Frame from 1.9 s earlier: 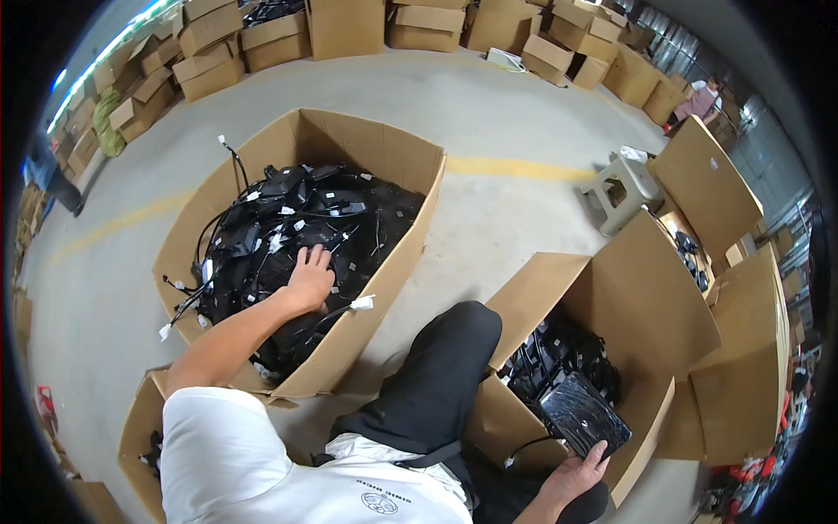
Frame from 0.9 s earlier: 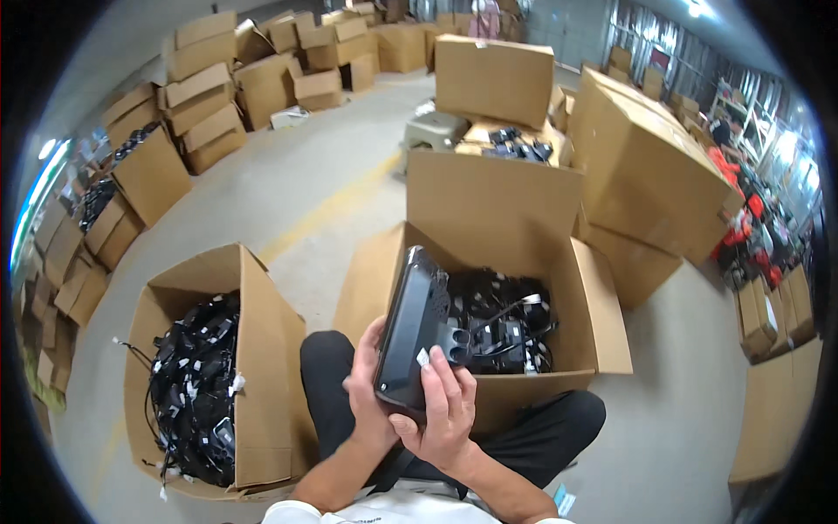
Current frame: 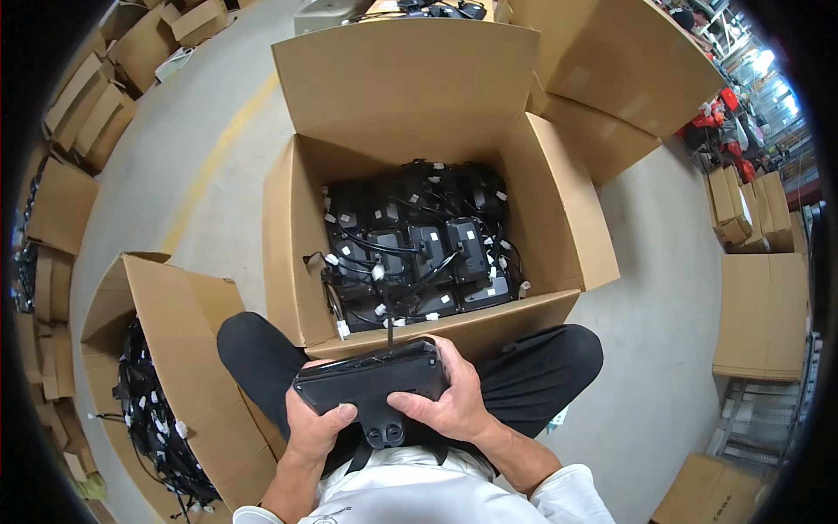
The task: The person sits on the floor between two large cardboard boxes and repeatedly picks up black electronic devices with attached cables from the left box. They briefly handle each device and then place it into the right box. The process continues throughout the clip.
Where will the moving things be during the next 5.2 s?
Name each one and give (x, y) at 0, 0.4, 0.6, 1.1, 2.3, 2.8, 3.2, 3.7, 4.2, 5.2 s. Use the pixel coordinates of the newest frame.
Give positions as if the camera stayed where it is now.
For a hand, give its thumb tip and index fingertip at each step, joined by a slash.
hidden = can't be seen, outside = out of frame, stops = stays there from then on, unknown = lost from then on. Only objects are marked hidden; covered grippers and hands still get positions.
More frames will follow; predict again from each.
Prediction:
black display unit with cable: (371, 384) (419, 254) (485, 174) (514, 245) hidden hidden (500, 245) stops
black display unit with cable: (364, 356) (388, 204) (465, 165) hidden hidden hidden hidden hidden hidden hidden
black display unit with cable: hidden hidden hidden hidden (133, 378) (92, 354) (238, 218) (281, 217) (354, 382) (422, 227)
black display unit with cable: hidden hidden hidden hidden (133, 398) (119, 389) (177, 335) (245, 203) (344, 358) (419, 219)
left hand: (355, 406)/(340, 361) (386, 290)/(357, 214) (401, 223)/(408, 214) (313, 162)/(336, 163) (142, 399)/(123, 386) (108, 416)/(92, 368) (150, 344)/(145, 328) (216, 269)/(214, 233) (314, 395)/(318, 360) (256, 181)/(269, 180)
right hand: (389, 396)/(409, 336) (456, 293)/(481, 232) (509, 183)/(505, 191) (515, 257)/(517, 268) (467, 232)/(475, 240) (165, 324)/(156, 268) (252, 246)/(276, 203) (275, 369)/(255, 323) (364, 391)/(381, 329) (446, 238)/(430, 196)

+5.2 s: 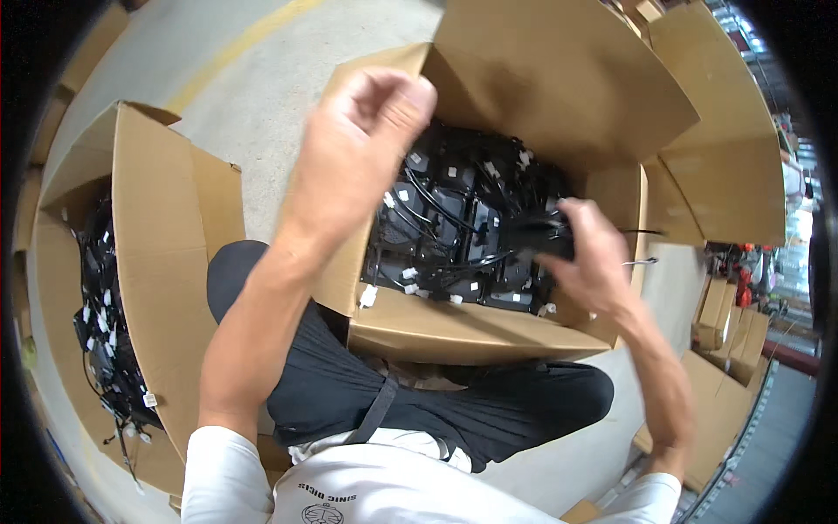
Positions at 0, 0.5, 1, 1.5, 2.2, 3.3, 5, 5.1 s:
black display unit with cable: (537, 236) (446, 265) hidden hidden hidden (462, 358) hidden hidden
black display unit with cable: hidden hidden (176, 391) (133, 380) (288, 422) (419, 441) hidden hidden
black display unit with cable: hidden hidden hidden hidden (86, 371) (407, 398) hidden hidden
left hand: (428, 86)/(421, 88) (353, 365)/(342, 337) (188, 396)/(168, 372) (82, 392)/(101, 355) (72, 372)/(70, 371) (399, 450)/(353, 394) (94, 361)/(79, 337) (80, 370)/(71, 338)
right hand: (549, 256)/(562, 210) (451, 274)/(464, 269) (454, 269)/(455, 254) (153, 404)/(159, 345) (345, 420)/(340, 359) (447, 438)/(460, 362) (498, 263)/(501, 255) (486, 264)/(486, 251)

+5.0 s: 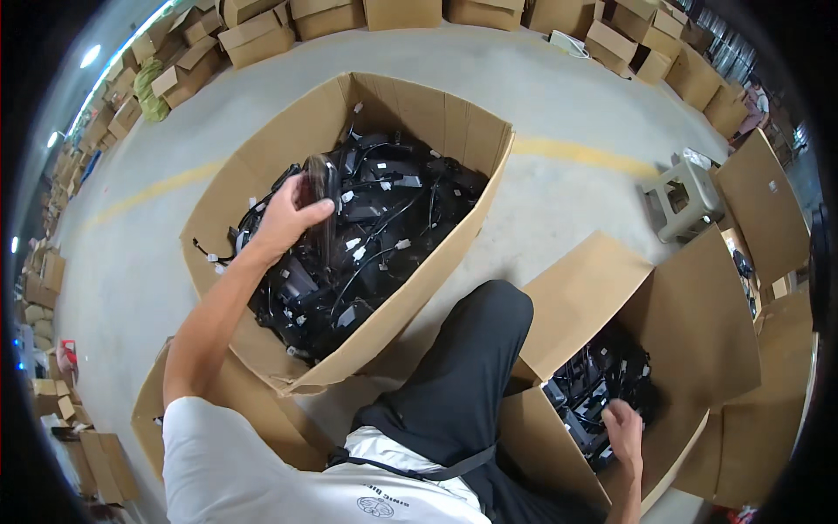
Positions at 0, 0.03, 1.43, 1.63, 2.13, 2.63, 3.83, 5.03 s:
black display unit with cable: (321, 203) (326, 203) (647, 396) (636, 351) (597, 400) (548, 438) (607, 445) (587, 465)
black display unit with cable: hidden hidden (374, 207) (422, 176) (530, 384) (524, 453) (629, 433) hidden
left hand: (332, 213)/(322, 183) (333, 202)/(329, 175) (381, 213)/(371, 201) (400, 199)/(382, 175) (546, 323)/(555, 342) (545, 380)/(547, 395) (601, 454)/(625, 393) (452, 368)/(460, 342)
right hand: (607, 415)/(610, 412) (608, 408)/(610, 401) (651, 428)/(657, 412) (630, 395)/(645, 377) (600, 447)/(632, 441) (553, 479)/(591, 466) (610, 474)/(648, 443) (588, 477)/(595, 463)

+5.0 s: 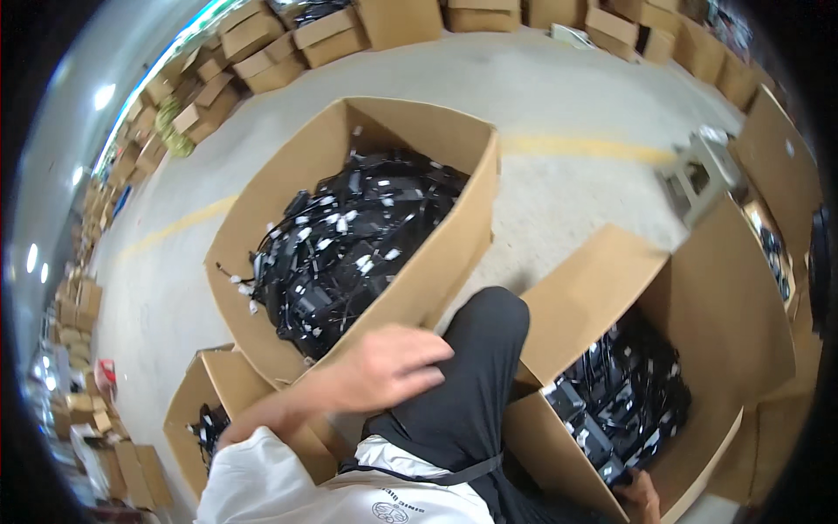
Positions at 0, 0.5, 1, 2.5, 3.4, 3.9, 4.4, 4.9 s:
black display unit with cable: hidden (262, 271) (364, 307) (545, 427) (592, 456) (676, 339) (628, 320) hidden
black display unit with cable: hidden hidden hidden (551, 407) (588, 430) (670, 325) hidden hidden
left hand: (435, 373)/(441, 347) (290, 263)/(281, 255) (339, 323)/(348, 297) (516, 406)/(522, 355) (560, 456)/(545, 401) (595, 366)/(595, 311) (334, 266)/(335, 247) (342, 236)/(337, 213)
right hand: (614, 487)/(624, 471) (635, 457)/(647, 452) (411, 320)/(424, 274) (587, 477)/(623, 445) (600, 472)/(605, 451) (673, 354)/(662, 352) (628, 311)/(635, 319) (639, 448)/(645, 446)

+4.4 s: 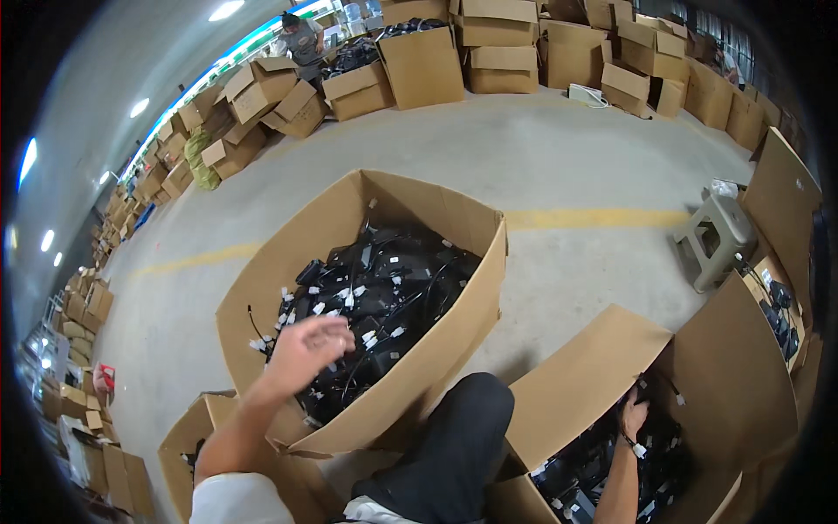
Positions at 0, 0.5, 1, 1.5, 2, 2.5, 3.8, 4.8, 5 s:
black display unit with cable: hidden hidden hidden (321, 302) (418, 429) (544, 456) outside (682, 443) (660, 429)
black display unit with cable: hidden hidden hidden hidden hidden (368, 291) (551, 515) (670, 431) (650, 420)
left hand: (346, 343)/(349, 322) (360, 301)/(358, 279) (346, 326)/(343, 310) (295, 278)/(301, 269) (360, 328)/(385, 315) (369, 306)/(360, 287) outside/(518, 489) (590, 474)/(606, 452) (470, 455)/(489, 421)
right hand: (638, 389)/(644, 395) (632, 522)/(640, 520) outside/(622, 521) (574, 490)/(586, 470) (476, 428)/(520, 409) (578, 458)/(588, 439) outside (679, 456)/(669, 450) (657, 427)/(650, 429)

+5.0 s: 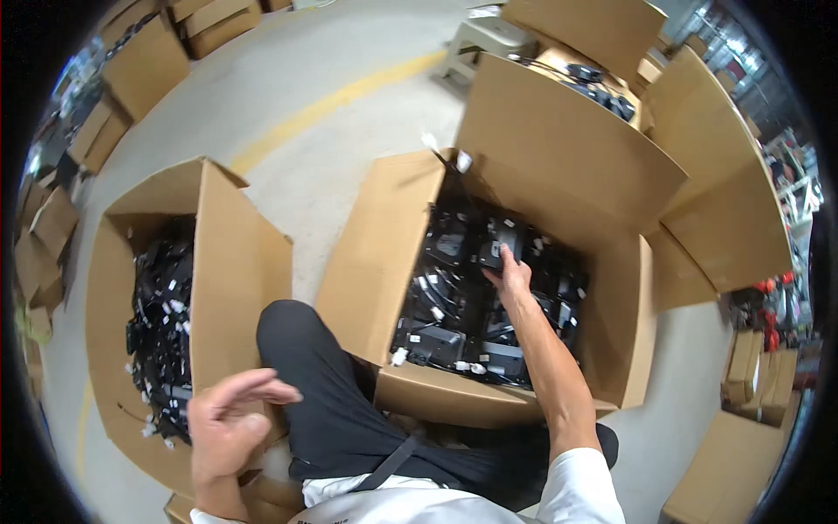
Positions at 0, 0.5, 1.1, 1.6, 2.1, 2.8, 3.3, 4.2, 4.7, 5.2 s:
black display unit with cable: (503, 245) (502, 241) hidden hidden hidden (485, 248) (485, 248) (485, 248) (485, 248) hidden
black display unit with cable: hidden (130, 348) (134, 325) (287, 290) (374, 299) (361, 431) (409, 425) (542, 268) (524, 254) (534, 254)
black display unit with cable: hidden (179, 402) (179, 400) (179, 398) (139, 401) (378, 458) (451, 429) (557, 268) hidden hidden
left hand: (256, 413)/(260, 366) (122, 351)/(116, 349) (105, 313)/(110, 306) (181, 388)/(170, 375) (140, 400)/(135, 387) (327, 442)/(308, 370) (369, 393)/(373, 372) (489, 292)/(502, 269) (468, 267)/(498, 230) (508, 278)/(514, 256)
right hand: (500, 244)/(496, 249) (498, 241)/(496, 253) (305, 325)/(283, 286) (308, 330)/(311, 291) (407, 330)/(405, 302) (391, 452)/(413, 395) (448, 455)/(459, 401) (547, 272)/(539, 272) (521, 264)/(509, 275) (550, 250)/(536, 259)

